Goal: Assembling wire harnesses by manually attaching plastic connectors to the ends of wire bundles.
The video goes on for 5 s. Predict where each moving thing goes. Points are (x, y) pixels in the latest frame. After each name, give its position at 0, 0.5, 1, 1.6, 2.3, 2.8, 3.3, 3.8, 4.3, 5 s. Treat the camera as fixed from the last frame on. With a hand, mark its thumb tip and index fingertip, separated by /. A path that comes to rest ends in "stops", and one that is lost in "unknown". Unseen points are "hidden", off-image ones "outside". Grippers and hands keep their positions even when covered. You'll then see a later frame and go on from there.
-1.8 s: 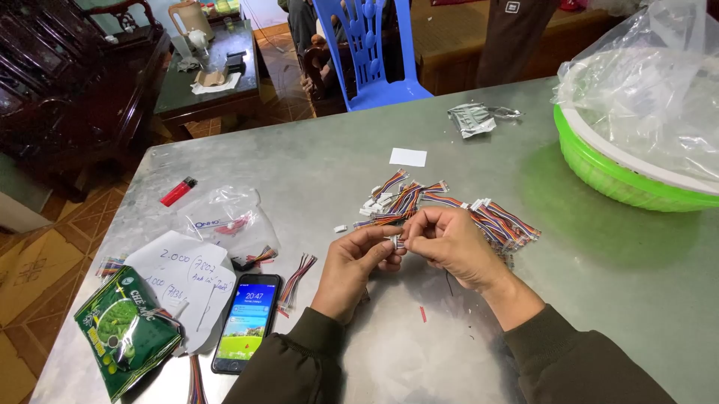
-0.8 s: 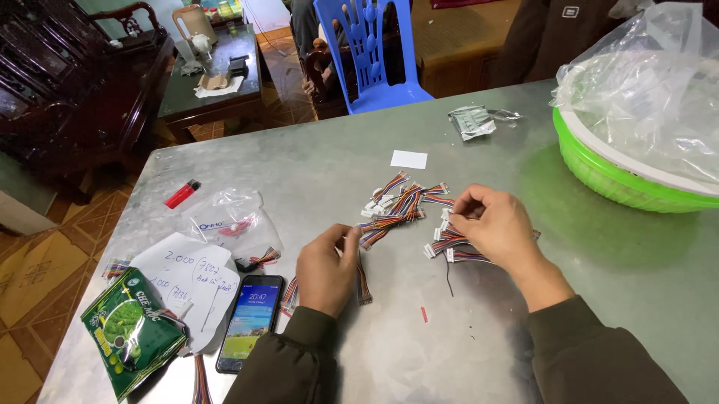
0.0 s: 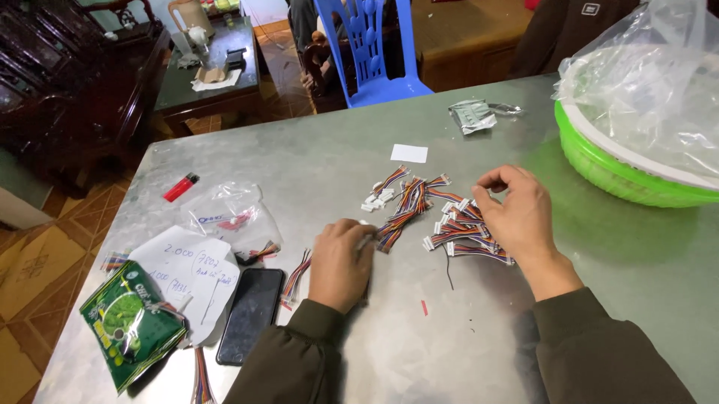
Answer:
multicolored wire bundle: (378, 282) (378, 282) (378, 282) (378, 282) (399, 276) (426, 212) (419, 218) (431, 226) (416, 224) (435, 212)
small white plastic connector: (344, 223) (344, 223) (344, 223) (344, 223) (344, 223) (344, 223) (344, 223) (344, 223) (344, 223) (369, 238)
left hand: (371, 246)/(374, 233) (422, 279)/(426, 267) (405, 265)/(391, 227) (346, 228)/(350, 216) (354, 232)/(373, 222) (365, 240)/(381, 231) (406, 236)/(406, 243) (412, 244)/(413, 255) (408, 242)/(410, 252) (375, 242)/(375, 236)
right hand: (477, 191)/(481, 188) (422, 221)/(425, 217) (425, 224)/(426, 219) (402, 245)/(393, 238) (373, 276)/(388, 268) (413, 216)/(414, 218) (405, 222)/(408, 222) (406, 222)/(412, 229) (442, 186)/(433, 207) (415, 215)/(417, 214)

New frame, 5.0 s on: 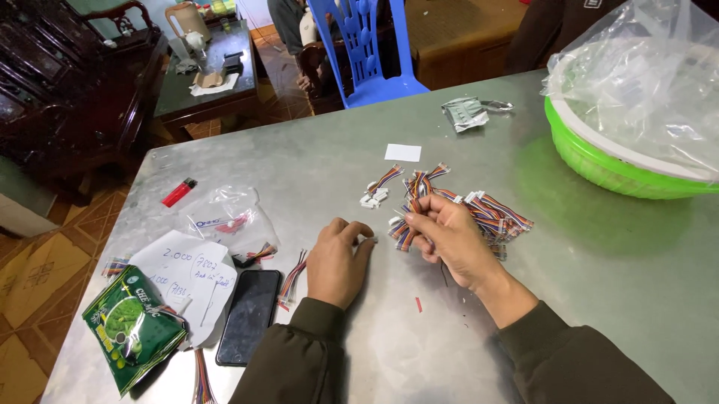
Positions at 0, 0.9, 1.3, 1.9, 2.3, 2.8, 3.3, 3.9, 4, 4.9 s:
multicolored wire bundle: (416, 211) (409, 223) (407, 222) (405, 226) (399, 227) (399, 225) (407, 222) stops
small white plastic connector: (363, 238) (382, 229) (383, 227) (387, 229) stops
left hand: (369, 242)/(369, 236) (385, 234)/(381, 221) (378, 227)/(383, 218) (382, 228)/(387, 218) (381, 229)/(387, 219) (388, 228)/(390, 226) (389, 236)/(391, 218) (386, 238)/(390, 222) (387, 236)/(390, 222) (391, 240)/(394, 220)
right hand: (407, 214)/(409, 214) (390, 233)/(390, 229) (389, 232)/(391, 226) (390, 240)/(393, 232) (390, 246)/(391, 242) (389, 236)/(393, 232) (393, 234)/(400, 231) (395, 241)/(398, 236) stops

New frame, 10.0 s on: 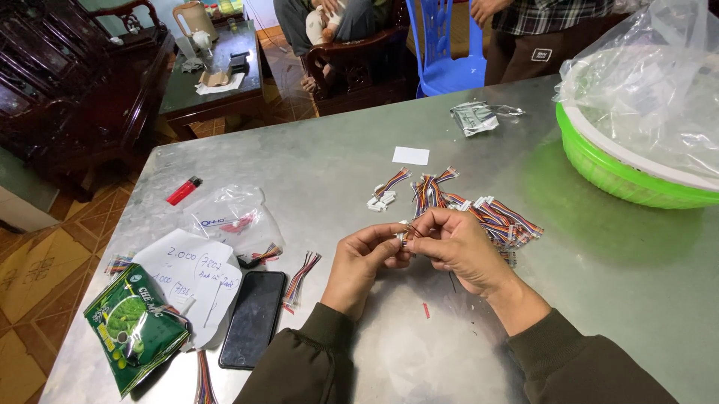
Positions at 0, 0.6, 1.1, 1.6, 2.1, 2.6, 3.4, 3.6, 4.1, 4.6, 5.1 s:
multicolored wire bundle: (411, 230) (410, 231) (411, 231) (409, 230) (410, 231) (411, 229) (410, 234) (409, 234) (406, 238) (465, 216) hidden
small white plastic connector: (401, 238) (404, 237) (403, 238) (403, 236) (402, 238) (403, 238) (403, 240) (404, 240) (401, 240) (451, 208) hidden
multicolored wire bundle: hidden hidden hidden hidden hidden hidden hidden hidden hidden (417, 227) (420, 242)
left hand: (399, 241)/(404, 228) (400, 236)/(405, 229) (400, 239)/(405, 226) (399, 237)/(405, 228) (398, 238)/(406, 227) (399, 239)/(407, 227) (399, 240)/(406, 229) (400, 238)/(408, 227) (397, 240)/(406, 228) (413, 265)/(418, 253) (411, 264)/(402, 262)
right hand: (407, 247)/(421, 243) (405, 243)/(416, 240) (408, 247)/(420, 244) (406, 244)/(415, 240) (409, 245)/(420, 242) (408, 246)/(417, 242) (405, 246)/(417, 243) (405, 247)/(418, 244) (402, 246)/(411, 241) (457, 214)/(461, 211) (446, 236)/(438, 231)

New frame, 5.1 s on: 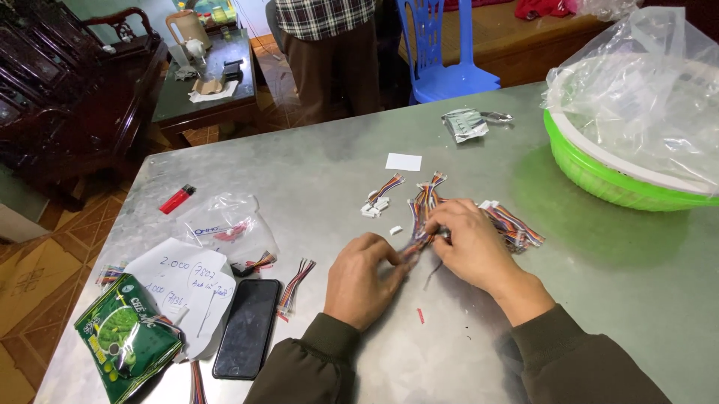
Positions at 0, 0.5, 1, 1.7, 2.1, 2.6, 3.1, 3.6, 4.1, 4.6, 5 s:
multicolored wire bundle: (413, 247) (403, 250) (403, 256) (407, 256) (412, 258) (417, 260) (413, 248) (399, 221) (415, 222) (414, 229) (413, 238)
small white plastic connector: (395, 230) (395, 230) (391, 241) (385, 256) hidden hidden hidden (389, 267) hidden hidden hidden
multicolored wire bundle: hidden (402, 264) (414, 273) (420, 270) stops
left hand: (404, 270)/(395, 267) (386, 272)/(385, 245) (396, 275)/(392, 226) (379, 266)/(390, 254) (392, 266)/(397, 256) (404, 269)/(401, 263) (396, 255)/(394, 255) (383, 233)/(384, 235) (404, 250)/(403, 255) (406, 253)/(405, 260) (413, 256)/(412, 262)
right hand: (439, 240)/(430, 236) (425, 245)/(409, 231) (416, 242)/(402, 222) (420, 243)/(414, 232) (417, 243)/(408, 226) (427, 253)/(406, 243) (422, 255)/(410, 241) (393, 231)/(395, 228) (399, 236)/(408, 246) (393, 242)/(400, 245) (406, 222)/(419, 234)

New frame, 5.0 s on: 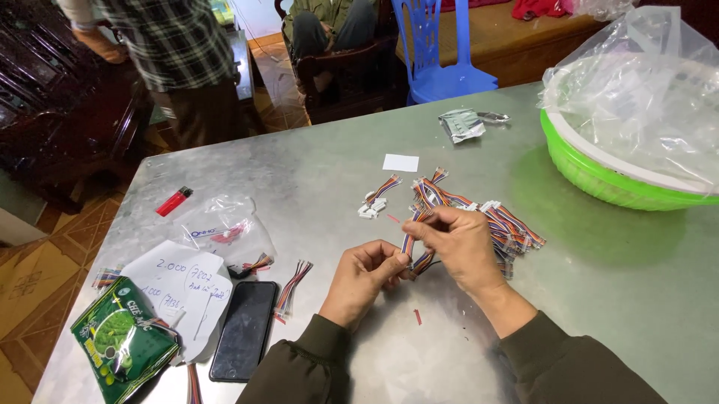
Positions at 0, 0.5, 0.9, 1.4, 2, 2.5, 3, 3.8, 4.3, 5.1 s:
multicolored wire bundle: (410, 239) (426, 219) (418, 226) (410, 228) (408, 233) (411, 234) (412, 236) (409, 241) (401, 240) (402, 240)
left hand: (410, 257)/(409, 263) (386, 264)/(379, 253) (389, 250)/(388, 248) (386, 243)/(388, 233) (381, 245)/(383, 237) (381, 241)/(389, 225) (384, 242)/(389, 228) (389, 252)/(389, 232) stops
right hand: (403, 223)/(415, 235) (414, 212)/(417, 216) (407, 231)/(410, 232) (404, 241)/(407, 238) (399, 250)/(402, 242) (393, 251)/(400, 243) (393, 256)/(400, 246) (392, 257)/(402, 248) (397, 253)/(401, 249) (397, 254)/(412, 251)

